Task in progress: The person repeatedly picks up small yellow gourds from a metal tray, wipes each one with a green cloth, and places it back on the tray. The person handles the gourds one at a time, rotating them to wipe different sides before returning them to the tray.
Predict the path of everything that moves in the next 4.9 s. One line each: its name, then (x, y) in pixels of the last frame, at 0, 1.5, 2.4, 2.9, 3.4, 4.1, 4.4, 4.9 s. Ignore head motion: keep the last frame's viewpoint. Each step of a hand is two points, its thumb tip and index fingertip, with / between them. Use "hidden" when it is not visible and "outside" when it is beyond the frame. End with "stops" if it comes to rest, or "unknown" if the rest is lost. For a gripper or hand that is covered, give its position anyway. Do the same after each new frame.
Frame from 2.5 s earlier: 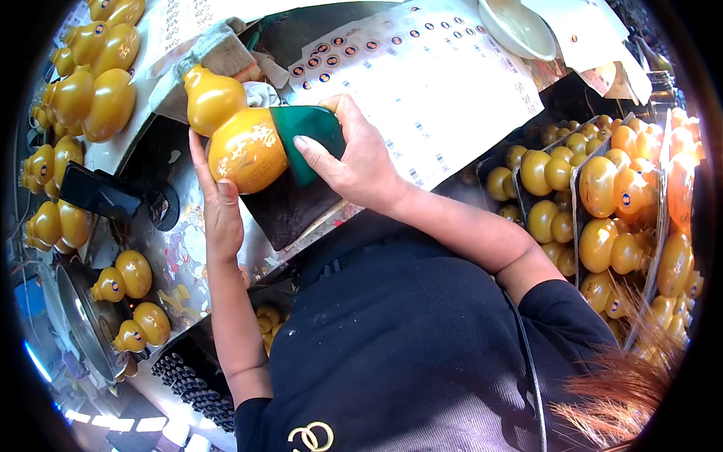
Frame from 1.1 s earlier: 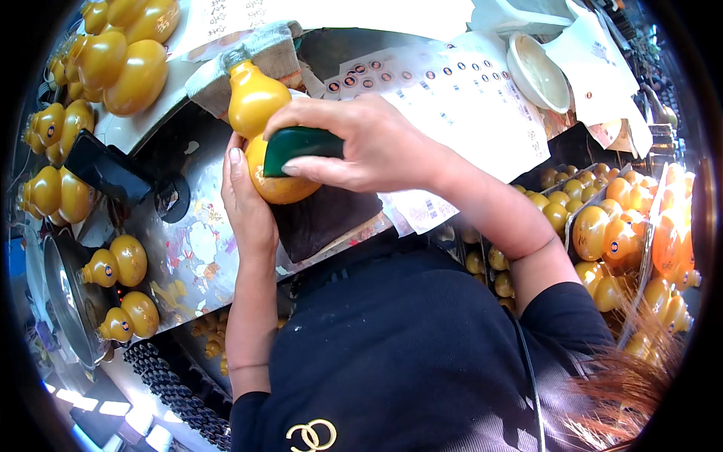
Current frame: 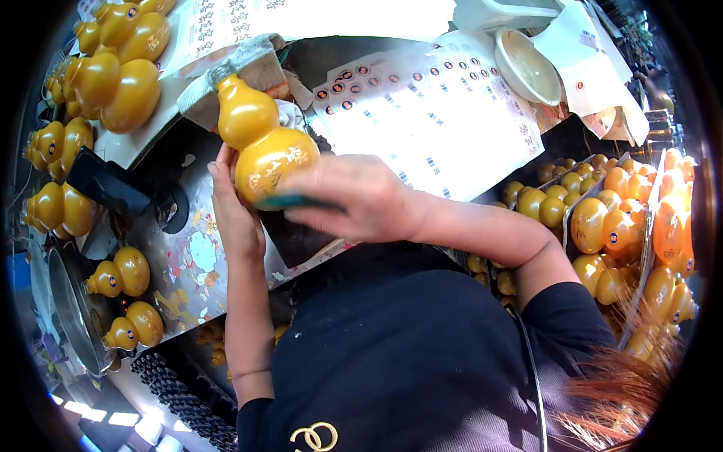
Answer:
green squeegee card: (294, 202) (395, 84) (393, 85) (383, 83) (366, 92) (347, 144) (331, 154) (329, 152)
small round blue logo decal: hidden hidden hidden (349, 58) (278, 100) (250, 123) stops
left hand: (211, 160)/(237, 135) (203, 177)/(204, 156) (204, 181)/(208, 161) (198, 180)/(205, 160) (202, 141)/(209, 119) (238, 125)/(234, 107) (236, 126)/(233, 107) (234, 120)/(235, 104)
right hand: (300, 217)/(285, 190) (366, 78)/(361, 69) (367, 75)/(359, 63) (359, 56)/(357, 53) (281, 93)/(289, 87) (264, 102)/(282, 109) (250, 120)/(278, 115) (252, 114)/(278, 116)

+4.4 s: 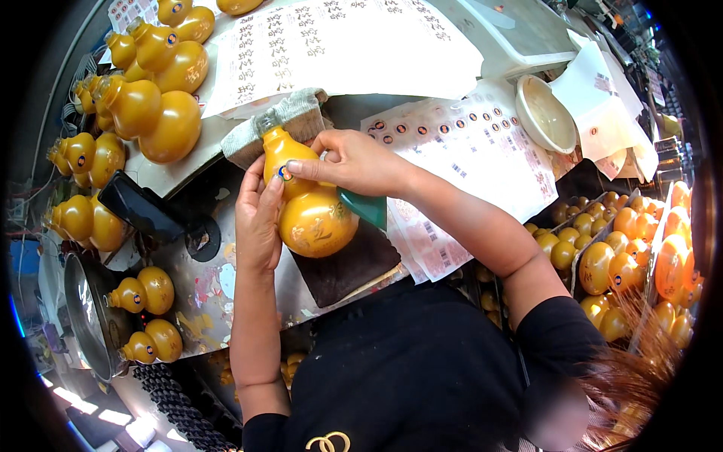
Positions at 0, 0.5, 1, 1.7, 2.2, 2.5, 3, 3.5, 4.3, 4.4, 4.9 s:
green squeegee card: (365, 207) (363, 205) (361, 203) (360, 204) (361, 202) (357, 194) (357, 197) (357, 202) (363, 203) (361, 180) (287, 137)
left hand: (278, 176)/(273, 153) (276, 170)/(275, 151) (276, 171)/(276, 152) (281, 176)/(277, 151) (275, 166)/(283, 151) (266, 164)/(280, 150) (274, 170)/(283, 151) (270, 158)/(289, 151) (276, 178)/(280, 155) (270, 175)/(280, 150) (295, 178)/(288, 154)
right hand: (293, 172)/(315, 164) (295, 166)/(315, 165) (295, 168)/(313, 166) (302, 177)/(313, 165) (294, 168)/(307, 167) (293, 154)/(307, 168) (291, 155)/(310, 167) (291, 159)/(309, 165) (305, 166)/(308, 165) (324, 134)/(325, 159) (280, 135)/(276, 114)

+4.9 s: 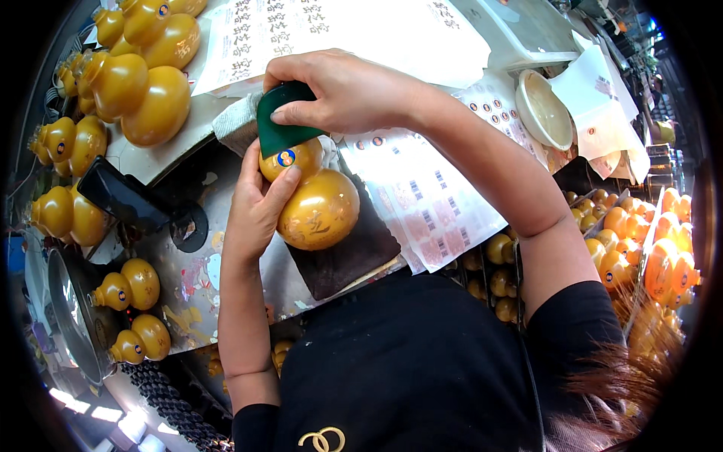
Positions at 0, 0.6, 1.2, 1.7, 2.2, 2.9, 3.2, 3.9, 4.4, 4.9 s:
yellow gourd bottle with gold lettering: (307, 186) (306, 185) (306, 189) (306, 186) (306, 187) (307, 187) (307, 186) (301, 251) (246, 415) (255, 319)
green squeegee card: (287, 118) (308, 118) (314, 136) (287, 121) (301, 179) (289, 131) (278, 114) (393, 99) (277, 188) (322, 203)
small round blue logo decal: (286, 158) (285, 156) (284, 161) (286, 158) (286, 156) (285, 156) (285, 157) (302, 276) (256, 391) hidden
left hand: (295, 163)/(284, 136) (251, 143)/(280, 127) (260, 141)/(286, 136) (236, 142)/(278, 130) (249, 138)/(279, 131) (298, 165)/(286, 134) (300, 164)/(288, 136) (265, 253)/(243, 233) (236, 401)/(228, 400) (259, 315)/(253, 316)
right hand: (280, 115)/(275, 92) (300, 115)/(308, 74) (312, 145)/(309, 108) (273, 125)/(274, 94) (331, 193)/(306, 192) (283, 136)/(271, 110) (274, 112)/(262, 87) (397, 89)/(392, 67) (272, 187)/(256, 157) (321, 203)/(309, 171)

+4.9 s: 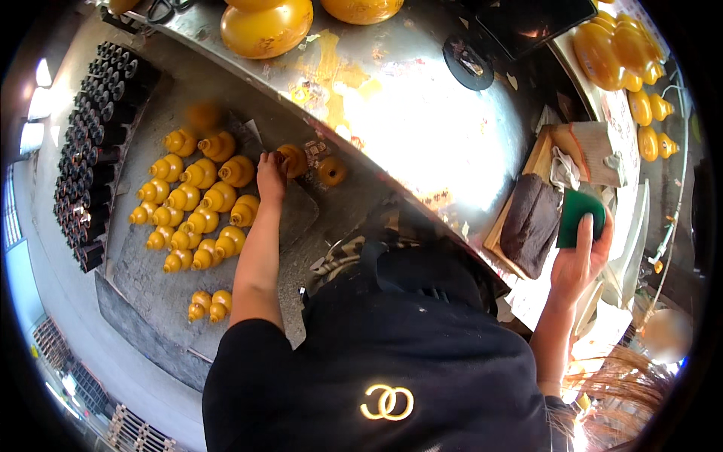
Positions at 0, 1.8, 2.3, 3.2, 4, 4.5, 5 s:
yellow gourd bottle with gold lettering: (289, 160) (271, 263) (271, 263) (271, 263) hidden hidden hidden
green squeegee card: (580, 218) (563, 233) (575, 271) (571, 261) (564, 288) (557, 266) (537, 294)
yellow gourd bottle: (245, 210) (67, 160) hidden outside (566, 90) (570, 187) (562, 173)
right hand: (590, 222)/(597, 203) (575, 231)/(577, 211) (582, 270)/(587, 257) (578, 258)/(582, 247) (592, 247)/(588, 213) (579, 225)/(568, 194) (566, 255)/(576, 238)

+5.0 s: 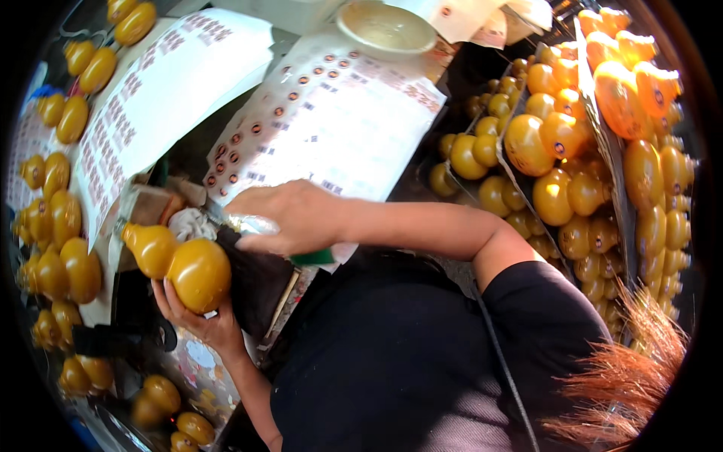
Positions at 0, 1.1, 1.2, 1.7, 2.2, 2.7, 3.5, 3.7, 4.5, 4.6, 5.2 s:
green squeegee card: (313, 257) (414, 213) (420, 210) (419, 179) (275, 254) (241, 257) (270, 256) (278, 264) stops
clear barcode label decal: hidden (387, 157) (387, 157) (398, 119) (210, 300) (201, 287) (204, 280) stops
right hand: (251, 240)/(236, 201) (409, 168)/(405, 152) (403, 164)/(408, 162) (398, 137)/(401, 133) (212, 284)/(211, 269) (176, 274)/(159, 244) (198, 274)/(196, 214) (213, 281)/(198, 220) (218, 277)/(202, 222) stops

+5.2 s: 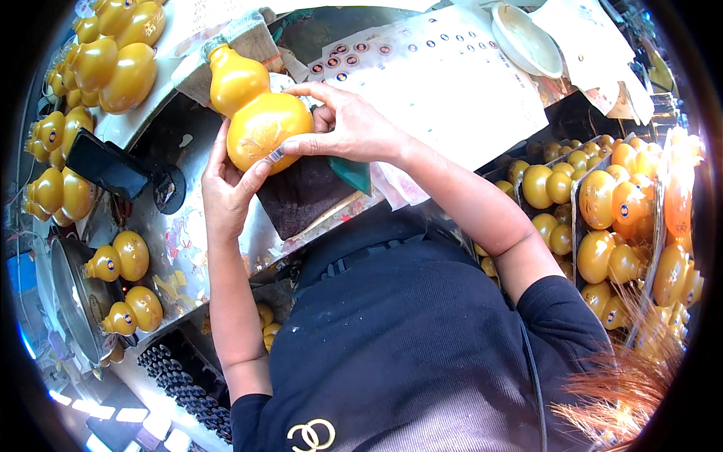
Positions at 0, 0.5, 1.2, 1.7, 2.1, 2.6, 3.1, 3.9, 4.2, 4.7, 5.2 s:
green squeegee card: (351, 174) (315, 138) (317, 165) (283, 203) (337, 177) (347, 164) (342, 171) (344, 172) (337, 179) (333, 176) (348, 174)
right hand: (288, 151)/(292, 95) (322, 142)/(320, 119) (322, 167)/(315, 153) (301, 200)/(285, 189) (278, 146)/(308, 93) (277, 121)/(303, 98) (276, 119)/(296, 112) (279, 115)/(299, 97) (270, 123)/(299, 109) (283, 110)/(297, 95) (283, 126)/(291, 97)

